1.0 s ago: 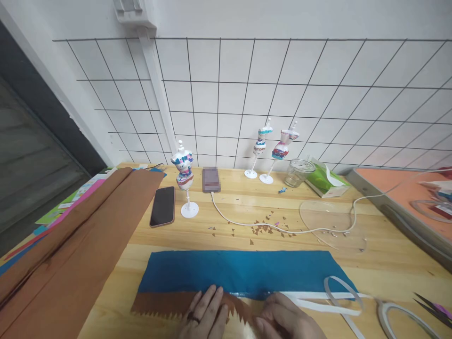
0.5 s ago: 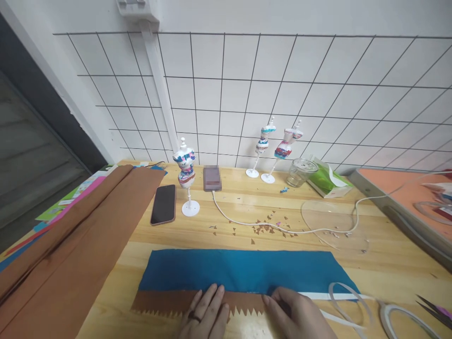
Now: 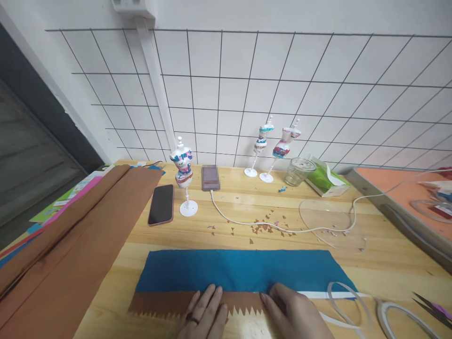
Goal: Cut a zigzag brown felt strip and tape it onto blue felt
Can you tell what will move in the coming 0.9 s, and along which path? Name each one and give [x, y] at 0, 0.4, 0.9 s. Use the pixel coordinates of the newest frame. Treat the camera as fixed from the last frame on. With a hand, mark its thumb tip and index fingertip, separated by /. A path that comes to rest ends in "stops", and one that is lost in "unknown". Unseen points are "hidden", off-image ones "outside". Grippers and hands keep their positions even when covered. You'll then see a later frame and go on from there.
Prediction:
left hand: [223, 331]/[227, 306] [217, 325]/[225, 305] [208, 333]/[213, 302]
right hand: [266, 290]/[274, 314] [265, 289]/[276, 312] [269, 291]/[272, 302]

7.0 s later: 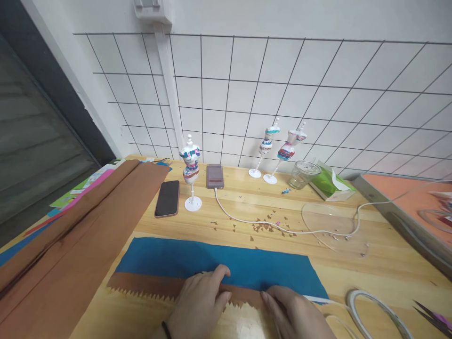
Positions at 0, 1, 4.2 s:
brown zigzag felt strip: [230, 295] [224, 292] [207, 290]
left hand: [222, 294]/[230, 280] [229, 287]/[225, 270] [253, 297]/[263, 295]
right hand: [267, 289]/[268, 315] [273, 288]/[277, 311] unknown

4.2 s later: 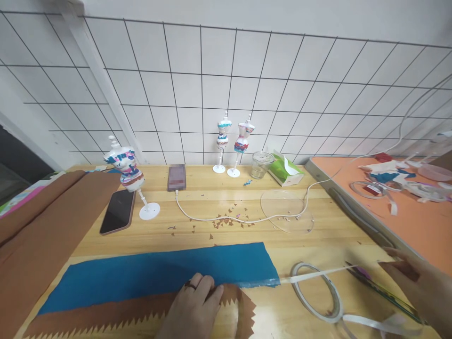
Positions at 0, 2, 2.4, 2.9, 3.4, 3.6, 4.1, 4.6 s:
brown zigzag felt strip: [159, 306] hidden [167, 302] [167, 303] [167, 302] [163, 300] [169, 300] [170, 299]
left hand: [210, 299]/[221, 294] [219, 250]/[216, 255] [219, 250]/[217, 254] [219, 248]/[216, 254] [219, 248]/[221, 251] [236, 261]/[249, 260] [253, 274]/[275, 264] [257, 273]/[274, 255]

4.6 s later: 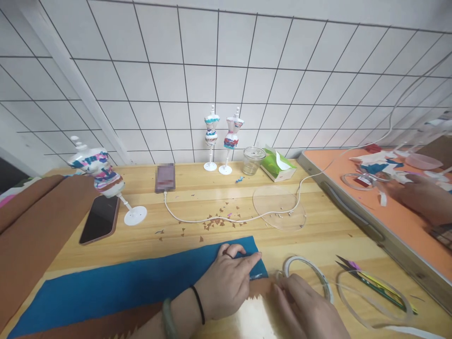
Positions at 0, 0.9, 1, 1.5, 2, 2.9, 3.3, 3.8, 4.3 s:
brown zigzag felt strip: [154, 313] [156, 310] [156, 310] [156, 310] [157, 309] [139, 318] [156, 322] [143, 330] outside
left hand: [247, 277]/[265, 256] [259, 292]/[263, 257] [261, 295]/[264, 257] [254, 283]/[263, 257] [254, 284]/[263, 255] [229, 302]/[244, 261] outside/[159, 298] outside/[125, 312] outside/[91, 323]
right hand: [279, 288]/[276, 298] [277, 286]/[278, 299] [281, 289]/[279, 299] [274, 279]/[276, 293] [272, 277]/[276, 293] [256, 321]/[250, 288] [229, 336]/[225, 292] [222, 336]/[221, 290] [207, 331]/[199, 299]

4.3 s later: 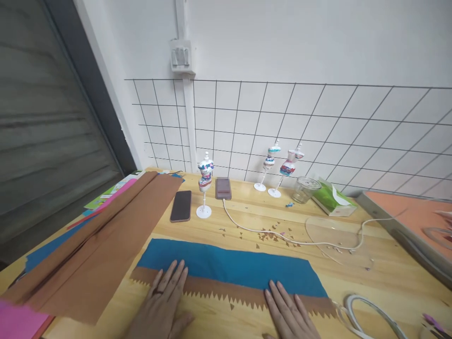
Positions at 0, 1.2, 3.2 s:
blue felt strip: [230, 266] [230, 266] [210, 252]
brown zigzag felt strip: [227, 291] [232, 300] [272, 297]
left hand: [189, 311]/[191, 270] outside [325, 306]/[313, 301]
right hand: [265, 326]/[262, 289] outside/[345, 316] unknown

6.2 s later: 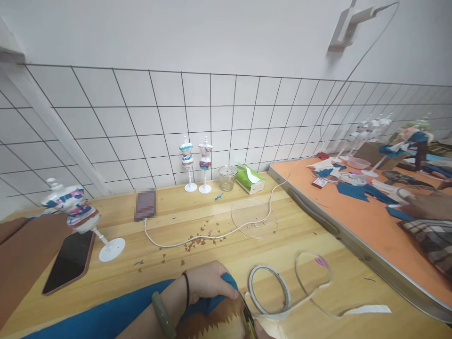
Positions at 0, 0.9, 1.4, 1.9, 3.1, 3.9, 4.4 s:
blue felt strip: [117, 312] [90, 332] outside outside outside outside hidden
brown zigzag felt strip: [201, 323] outside outside outside outside outside hidden
white tape backing strip: [314, 292] [314, 292] [305, 274] [300, 273] [300, 273] hidden hidden
left hand: [238, 299]/[231, 297] [225, 301]/[223, 297] [234, 302]/[236, 296] [209, 316]/[215, 265] outside outside outside

